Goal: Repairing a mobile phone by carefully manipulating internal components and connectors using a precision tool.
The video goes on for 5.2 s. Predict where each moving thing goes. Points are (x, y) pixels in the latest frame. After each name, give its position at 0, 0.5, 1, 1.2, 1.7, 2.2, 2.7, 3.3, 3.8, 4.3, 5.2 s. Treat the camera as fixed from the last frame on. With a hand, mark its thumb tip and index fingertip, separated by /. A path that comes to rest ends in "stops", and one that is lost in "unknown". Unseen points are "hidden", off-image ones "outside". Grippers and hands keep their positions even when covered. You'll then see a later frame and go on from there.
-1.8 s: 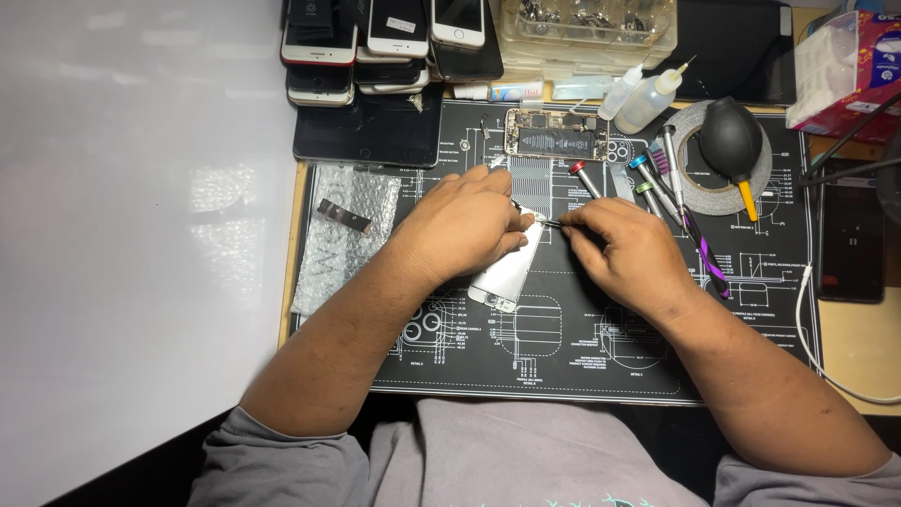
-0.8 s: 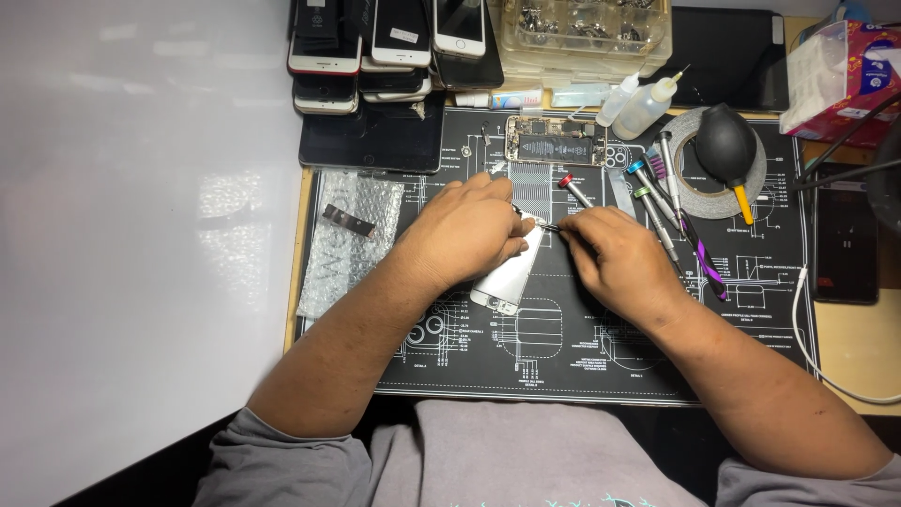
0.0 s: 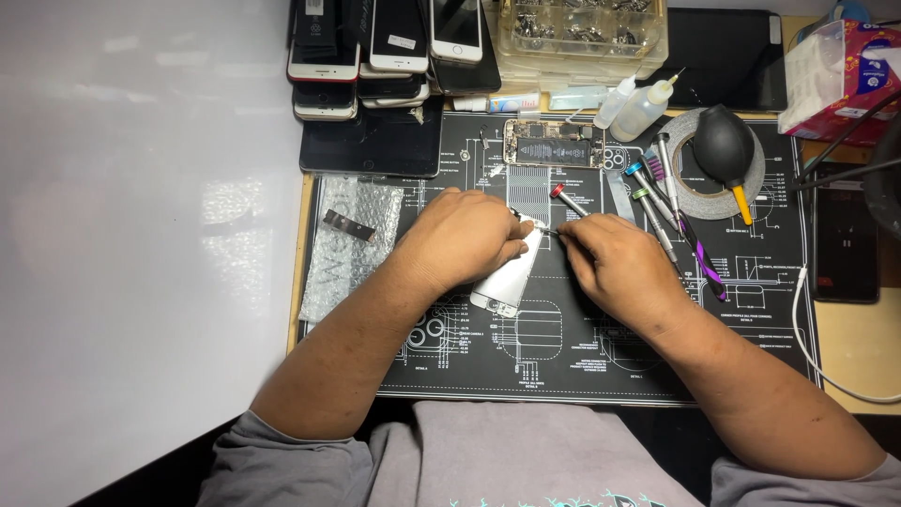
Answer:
black precision tweezers: (553, 231) (551, 233) (551, 232) (551, 232) (548, 229) (548, 231) (546, 229) (547, 230) (548, 230) (566, 215) (549, 226)
red-capped silver screwdriver: (570, 203) (570, 203) (570, 203) (570, 203) (570, 203) (570, 203) (570, 203) (570, 203) (570, 203) (580, 191) (586, 188)
left hand: (521, 244)/(515, 242) (522, 243)/(517, 242) (520, 243)/(518, 241) (521, 244)/(518, 242) (522, 242)/(515, 241) (521, 241)/(515, 240) (521, 239)/(517, 238) (522, 239)/(518, 238) (518, 239)/(520, 234) (515, 234)/(517, 195) (513, 220)/(519, 205)
right hand: (566, 243)/(560, 233) (564, 245)/(558, 235) (563, 244)/(557, 234) (562, 244)/(556, 237) (564, 245)/(552, 234) (565, 246)/(555, 238) (563, 243)/(553, 235) (563, 242)/(552, 233) (565, 237)/(554, 232) (578, 228)/(565, 215) (564, 235)/(557, 227)

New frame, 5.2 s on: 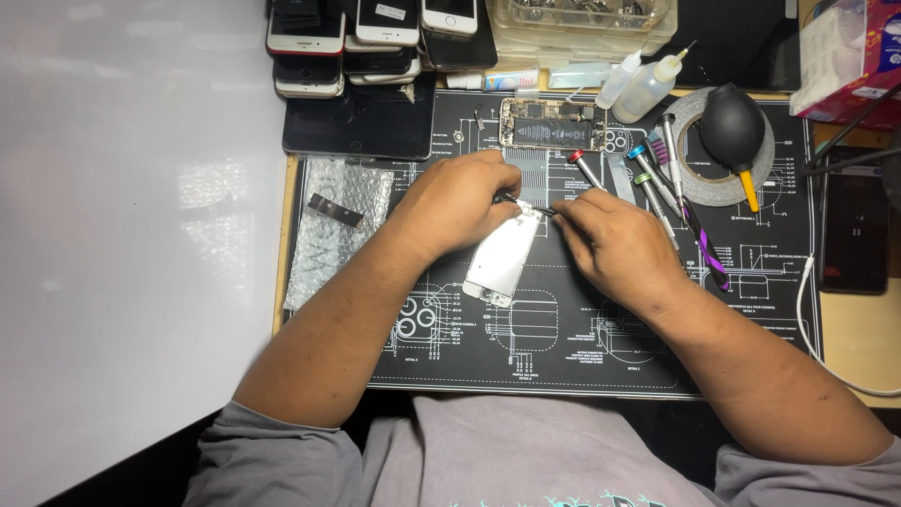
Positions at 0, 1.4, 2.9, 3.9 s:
white phone screen assembly: (503, 253) (518, 237) (528, 233) (532, 242)
black precision tweezers: (548, 211) (574, 199) (654, 187) (661, 175)
left hand: (510, 204)/(517, 189) (533, 204)/(557, 197) (550, 209)/(564, 207) (559, 217)/(573, 215)
right hand: (563, 221)/(556, 213) (587, 208)/(581, 197) (617, 195)/(618, 188) (612, 194)/(611, 196)

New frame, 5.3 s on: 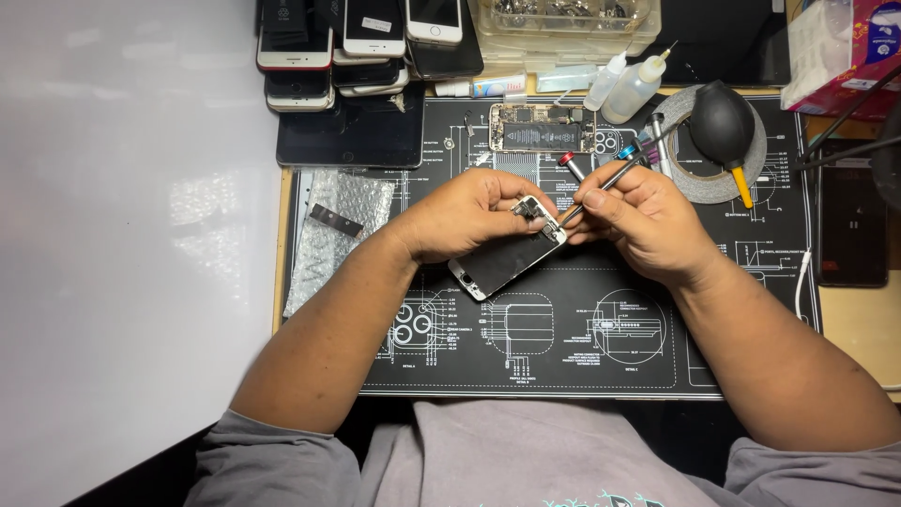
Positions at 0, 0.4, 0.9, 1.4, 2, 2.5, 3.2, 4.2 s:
white phone screen assembly: (508, 251) (519, 230) (519, 232) (512, 232) (516, 227) (501, 222) (516, 235) (518, 233)
black precision tweezers: (622, 172) (654, 169) (649, 174) (638, 186) (635, 181) (596, 207) (547, 240) (562, 233)
left hand: (542, 223)/(553, 213) (540, 199)/(551, 184) (533, 213)/(548, 185) (534, 207)/(546, 178) (534, 197)/(541, 174) (519, 189)/(530, 168) (533, 202)/(547, 182) (532, 200)/(549, 178)
right hand: (587, 196)/(578, 197) (604, 184)/(603, 176) (596, 185)/(595, 179) (576, 195)/(581, 185) (584, 184)/(587, 176) (584, 203)/(571, 190) (551, 196)/(550, 187) (550, 197)/(558, 189)

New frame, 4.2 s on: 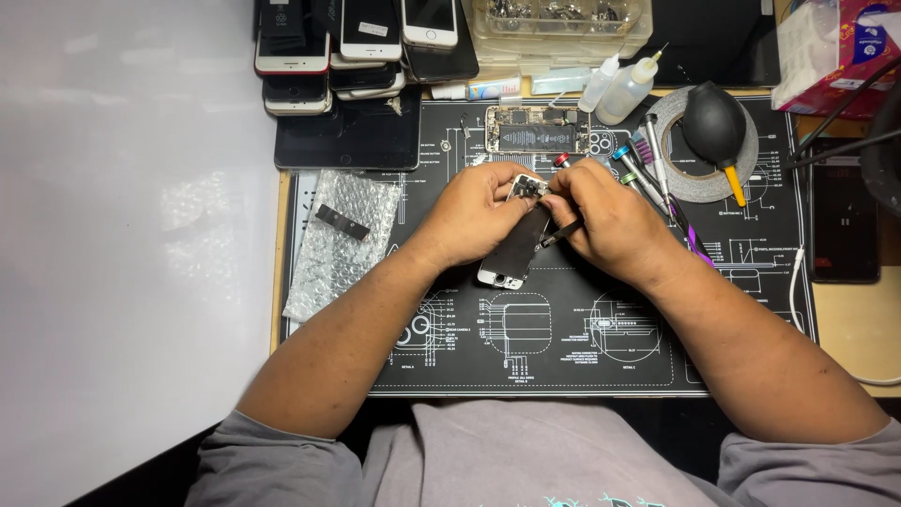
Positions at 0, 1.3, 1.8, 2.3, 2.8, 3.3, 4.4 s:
white phone screen assembly: (515, 234) (516, 230) (512, 228) (531, 212) (529, 212) (524, 219) (532, 205)
black precision tweezers: (559, 234) (553, 238) (549, 236) (585, 228) (592, 221) (563, 232) (606, 210)
left hand: (529, 201)/(545, 179) (531, 198)/(550, 173) (530, 194)/(546, 173) (536, 186)/(550, 157) (541, 183)/(555, 160) (536, 184)/(550, 164) (539, 181)/(552, 167)
right hand: (546, 198)/(554, 190) (557, 194)/(552, 178) (549, 194)/(547, 178) (559, 189)/(573, 177) (567, 177)/(569, 178) (555, 184)/(558, 186) (566, 183)/(579, 173)

